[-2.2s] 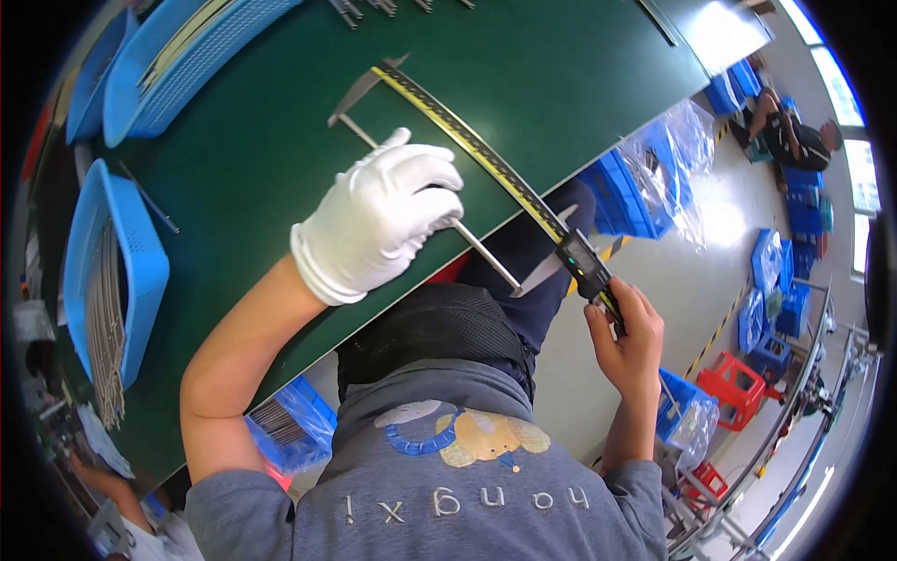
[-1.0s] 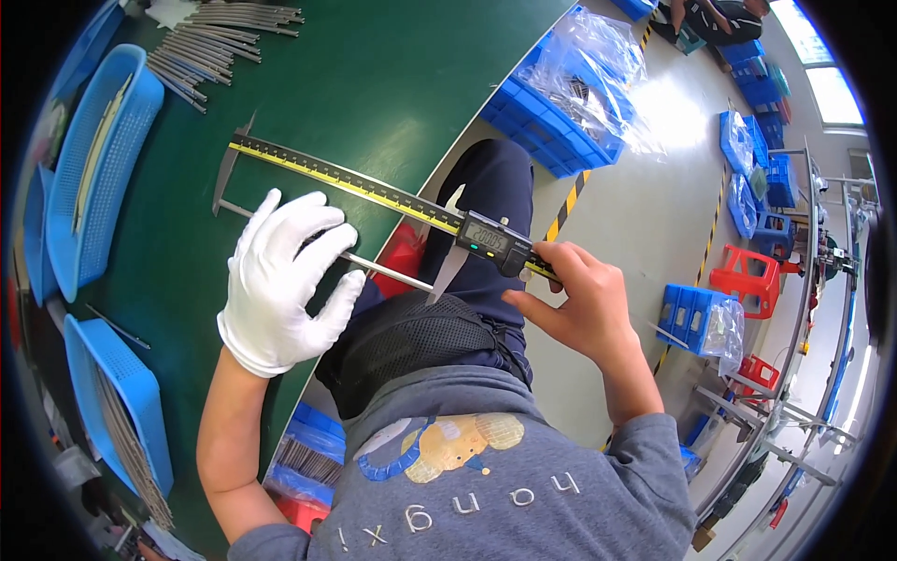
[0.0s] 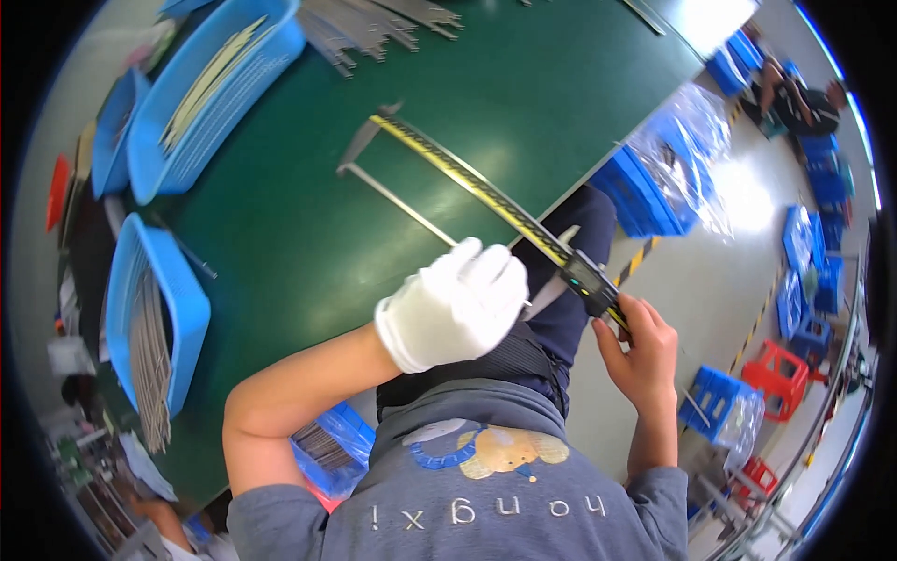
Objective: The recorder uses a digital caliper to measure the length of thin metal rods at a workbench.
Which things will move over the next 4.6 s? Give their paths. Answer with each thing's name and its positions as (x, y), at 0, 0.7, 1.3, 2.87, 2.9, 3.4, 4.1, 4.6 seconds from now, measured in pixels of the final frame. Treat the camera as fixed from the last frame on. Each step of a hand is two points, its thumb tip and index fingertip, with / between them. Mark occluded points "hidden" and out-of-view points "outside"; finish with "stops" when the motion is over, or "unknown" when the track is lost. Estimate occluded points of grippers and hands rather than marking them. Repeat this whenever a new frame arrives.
digital caliper: (512, 213) (508, 214) (496, 221) (489, 217) (491, 212) (499, 194) (533, 202) (545, 206)
left hand: (499, 306)/(507, 283) (482, 305)/(498, 283) (475, 287)/(502, 262) (355, 45)/(369, 40) (347, 45)/(361, 38) (104, 336)/(99, 331) (173, 279)/(172, 288) (313, 308)/(326, 284)
right hand: (591, 325)/(610, 302) (589, 323)/(613, 304) (577, 325)/(601, 307) (559, 303)/(578, 280) (557, 299)/(576, 277) (601, 268)/(611, 243) (625, 308)/(641, 288) (617, 313)/(636, 290)

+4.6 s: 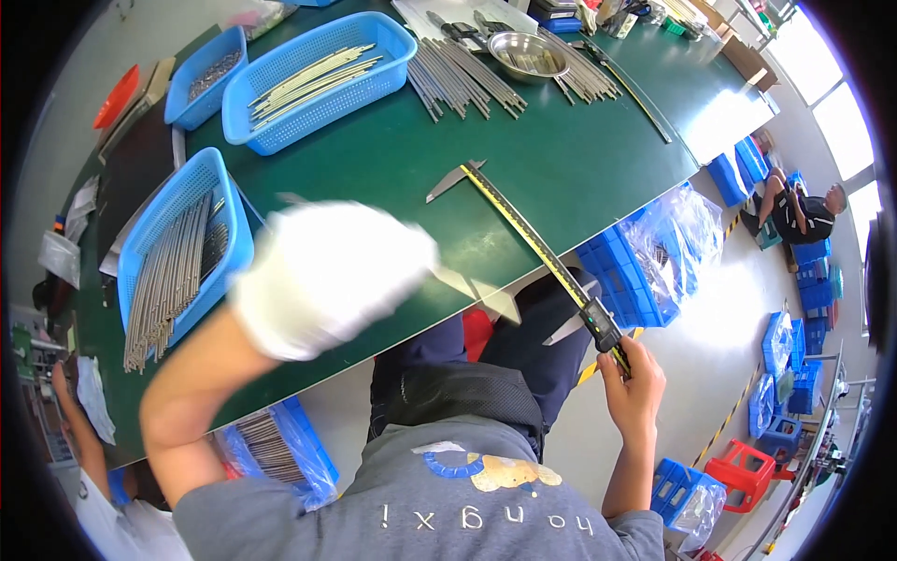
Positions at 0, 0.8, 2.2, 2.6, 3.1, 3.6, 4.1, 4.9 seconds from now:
digital caliper: (552, 262) (549, 270) (532, 281) (522, 282) (522, 285) (519, 292) (527, 277) (529, 252)
thin metal rod: (399, 255) (486, 278) (476, 281) (468, 281) (470, 285) (469, 292) (407, 177) hidden
left hand: (382, 264)/(405, 245) (495, 310)/(493, 298) (469, 298)/(494, 286) (469, 306)/(499, 282) (466, 297)/(497, 278) (479, 314)/(508, 304) (450, 189)/(464, 170) (218, 224)/(206, 214)
right hand: (599, 358)/(616, 341) (601, 378)/(618, 360) (580, 382)/(603, 372) (566, 384)/(593, 370) (562, 391)/(593, 366) (569, 388)/(594, 370) (574, 366)/(593, 348) (594, 349)/(611, 332)

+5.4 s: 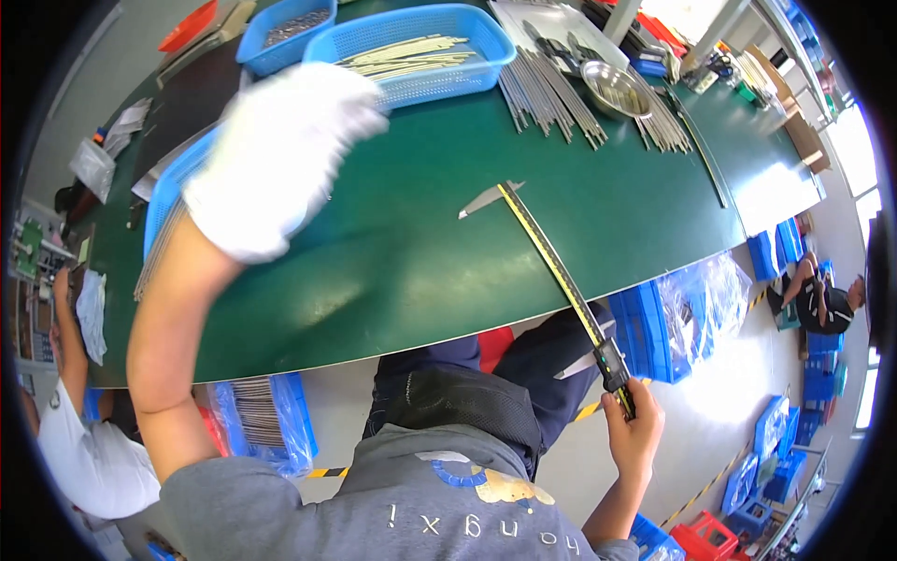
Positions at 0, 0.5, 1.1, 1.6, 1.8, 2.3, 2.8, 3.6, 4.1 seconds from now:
digital caliper: (573, 293) (570, 295) (571, 299) (562, 300) (560, 298) (550, 304) (552, 303) (569, 289) (570, 286)
thin metal rod: hidden (520, 301) (514, 294) (506, 295) (506, 293) (501, 294) (502, 294) hidden hidden
left hand: (362, 148)/(371, 133) (520, 330)/(528, 320) (507, 327)/(527, 314) (495, 314)/(523, 305) (497, 313)/(524, 305) (496, 334)/(534, 308) (498, 324)/(531, 310) (397, 45)/(387, 50) (265, 171)/(258, 172)
right hand: (606, 398)/(625, 382) (606, 405)/(627, 389) (607, 413)/(627, 393) (598, 411)/(623, 396) (596, 410)/(620, 398) (582, 408)/(609, 395) (577, 412)/(607, 392) (611, 401)/(629, 387) (615, 395)/(632, 382)

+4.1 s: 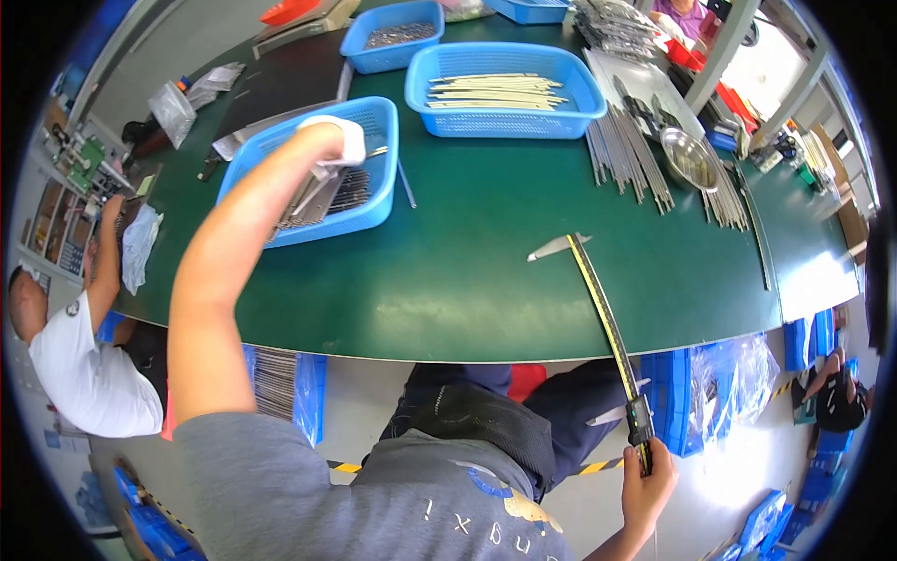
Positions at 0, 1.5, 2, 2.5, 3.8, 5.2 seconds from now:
digital caliper: (614, 341) (611, 353) (603, 353) (593, 352) (609, 351) (604, 346)
thin metal rod: hidden (562, 337) (553, 335) (551, 335) (512, 83) hidden
left hand: (358, 164)/(350, 163) (548, 367)/(567, 359) (541, 354)/(566, 352) (540, 370)/(578, 348) (529, 92)/(532, 92) (562, 371)/(570, 366)
right hand: (629, 452)/(647, 443) (617, 467)/(640, 454) (610, 464)/(635, 455) (600, 459)/(625, 450) (614, 459)/(635, 448) (619, 456)/(639, 446)

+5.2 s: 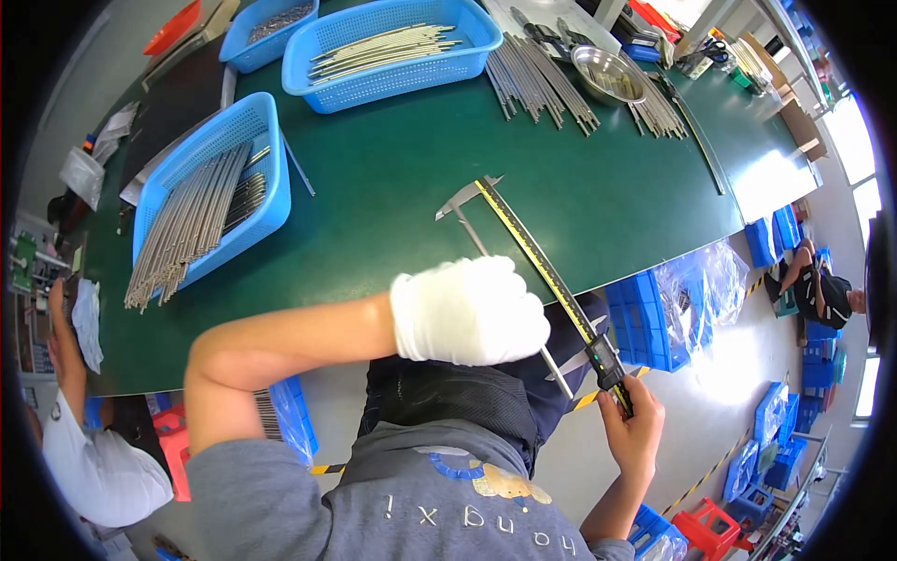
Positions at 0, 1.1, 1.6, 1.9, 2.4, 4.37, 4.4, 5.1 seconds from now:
digital caliper: (558, 286) (563, 293) (557, 295) (553, 298) (545, 300) (563, 279) (564, 282) (564, 293)
thin metal rod: (513, 299) (504, 294) (497, 293) (496, 294) (493, 295) hidden hidden hidden
left hand: (512, 329)/(520, 323) (505, 330)/(517, 318) (491, 319)/(515, 309) (490, 318)/(516, 308) (493, 317)/(526, 302) (257, 174)/(247, 170) (254, 172)/(246, 171) (517, 349)/(519, 341)
right hand: (602, 397)/(621, 382) (604, 407)/(624, 390) (596, 408)/(617, 389) (592, 410)/(616, 395) (584, 406)/(606, 396) (610, 393)/(627, 379) (608, 394)/(626, 381) (603, 401)/(625, 385)

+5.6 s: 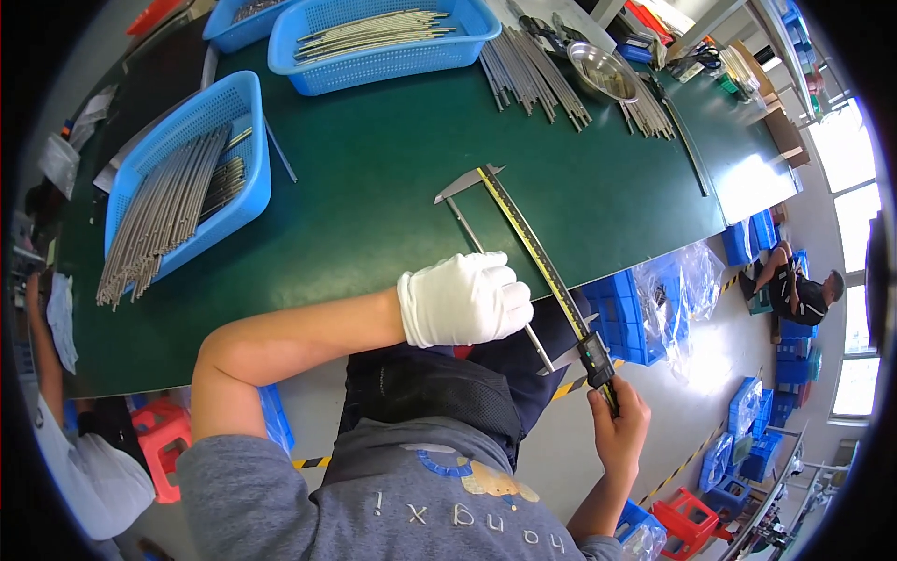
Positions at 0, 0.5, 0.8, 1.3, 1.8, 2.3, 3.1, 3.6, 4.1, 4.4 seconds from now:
digital caliper: (554, 280) (554, 284) (549, 286) (539, 288) (534, 293) (546, 287) (554, 266) (538, 289) (548, 282) (548, 282)
left hand: (501, 321)/(516, 311) (497, 316)/(509, 308) (485, 308)/(506, 299) (482, 305)/(508, 297) (475, 322)/(517, 297) (501, 291)/(521, 280) (255, 91)/(243, 92) (206, 146)/(198, 153) (495, 302)/(519, 296) (491, 320)/(521, 307)
right hand: (593, 394)/(608, 380) (589, 401)/(609, 383) (585, 398)/(605, 382) (576, 396)/(596, 387) (561, 404)/(589, 383) (579, 396)/(598, 380) (598, 380)/(611, 368) (577, 389)/(595, 375) (587, 386)/(602, 373) (589, 389)/(606, 375)

